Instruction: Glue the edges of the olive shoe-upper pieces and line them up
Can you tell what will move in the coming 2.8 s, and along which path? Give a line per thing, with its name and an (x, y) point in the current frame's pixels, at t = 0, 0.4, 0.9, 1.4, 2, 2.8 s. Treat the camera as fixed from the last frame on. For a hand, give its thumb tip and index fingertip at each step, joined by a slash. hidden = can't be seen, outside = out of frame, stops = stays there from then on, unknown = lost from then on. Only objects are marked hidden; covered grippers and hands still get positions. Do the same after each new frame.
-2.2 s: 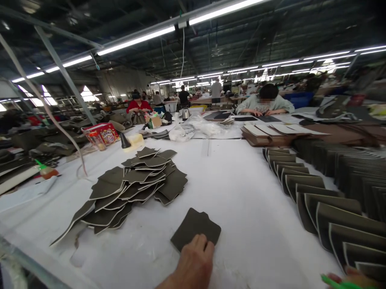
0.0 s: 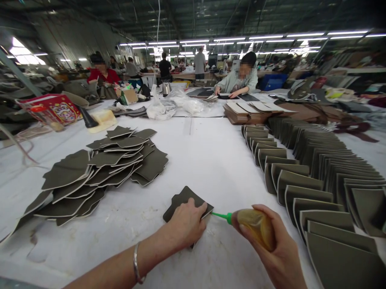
glue bottle with green nozzle: (253, 226) (251, 231) (250, 234) (244, 243) (255, 226) (254, 235)
right hand: (245, 223)/(253, 209) (247, 224)/(252, 210) (245, 237)/(250, 220) (245, 241)/(248, 223) (250, 228)/(258, 213) (253, 236)/(257, 222)

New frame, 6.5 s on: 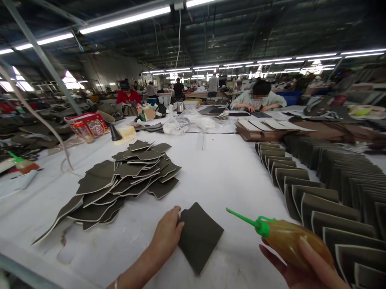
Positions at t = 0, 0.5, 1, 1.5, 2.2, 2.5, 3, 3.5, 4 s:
glue bottle with green nozzle: hidden (292, 263) (261, 249) (257, 245) (256, 249) (253, 257) (250, 269) (257, 251) (263, 245)
olive shoe-upper piece: (199, 236) (196, 227) stops
left hand: (180, 220)/(183, 213) (204, 255)/(207, 237) (201, 236)/(215, 221) (204, 236)/(215, 222) (206, 235)/(215, 223) stops

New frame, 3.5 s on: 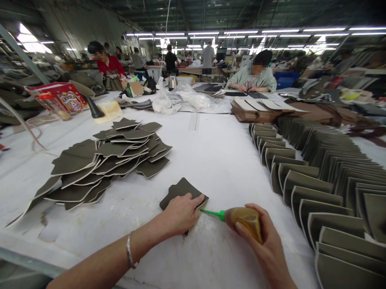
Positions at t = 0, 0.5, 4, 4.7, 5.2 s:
glue bottle with green nozzle: (242, 222) (249, 216) hidden hidden (254, 212)
olive shoe-upper piece: (152, 167) (152, 167) (152, 167) (147, 171) (166, 202)
left hand: (195, 208)/(205, 197) (195, 208)/(205, 196) (198, 183)/(196, 174) (153, 182)/(159, 182) (170, 219)/(176, 203)

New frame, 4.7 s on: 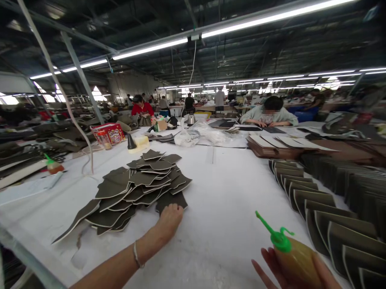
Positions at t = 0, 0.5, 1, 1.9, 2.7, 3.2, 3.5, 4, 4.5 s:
glue bottle with green nozzle: hidden (289, 271) (277, 278) (248, 262) (250, 258) (242, 282) (239, 287) (241, 287) (244, 280)
olive shoe-upper piece: (171, 204) (190, 241) stops
left hand: (174, 216)/(179, 217) (191, 264)/(197, 245) (198, 265)/(202, 247) (200, 248)/(211, 238) stops

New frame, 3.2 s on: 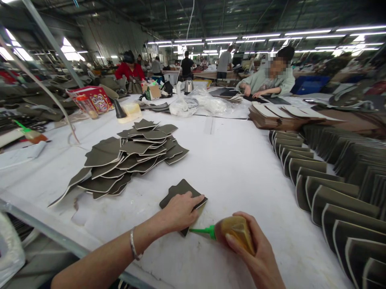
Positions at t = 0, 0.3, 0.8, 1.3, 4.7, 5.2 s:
olive shoe-upper piece: (183, 203) (183, 204) (183, 204) (184, 203) (254, 137) (254, 137)
bunch of olive shoe-upper pieces: (151, 141) (151, 141) (151, 141) (151, 141) (164, 145) (167, 162)
left hand: (194, 208)/(205, 197) (195, 208)/(205, 197) (195, 209)/(205, 198) (196, 207)/(205, 197) (176, 137)/(172, 134) (193, 159)/(196, 159)
right hand: (233, 228)/(239, 214) (231, 232)/(237, 218) (230, 236)/(237, 221) (236, 227)/(242, 213) unknown

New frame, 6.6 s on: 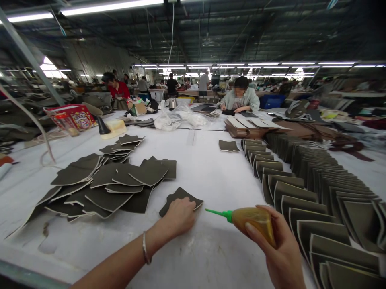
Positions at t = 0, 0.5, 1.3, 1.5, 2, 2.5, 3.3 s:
glue bottle with green nozzle: (253, 224) (232, 212) (237, 211) (237, 212) (234, 219) (231, 224) (235, 219)
left hand: (191, 214)/(194, 213) (190, 214)/(199, 204) stops
right hand: (250, 223)/(259, 208) (224, 213)/(234, 199) (232, 211)/(241, 200) (232, 211)/(241, 201) (230, 216)/(237, 207) (228, 224)/(234, 213) (231, 217)/(237, 209)

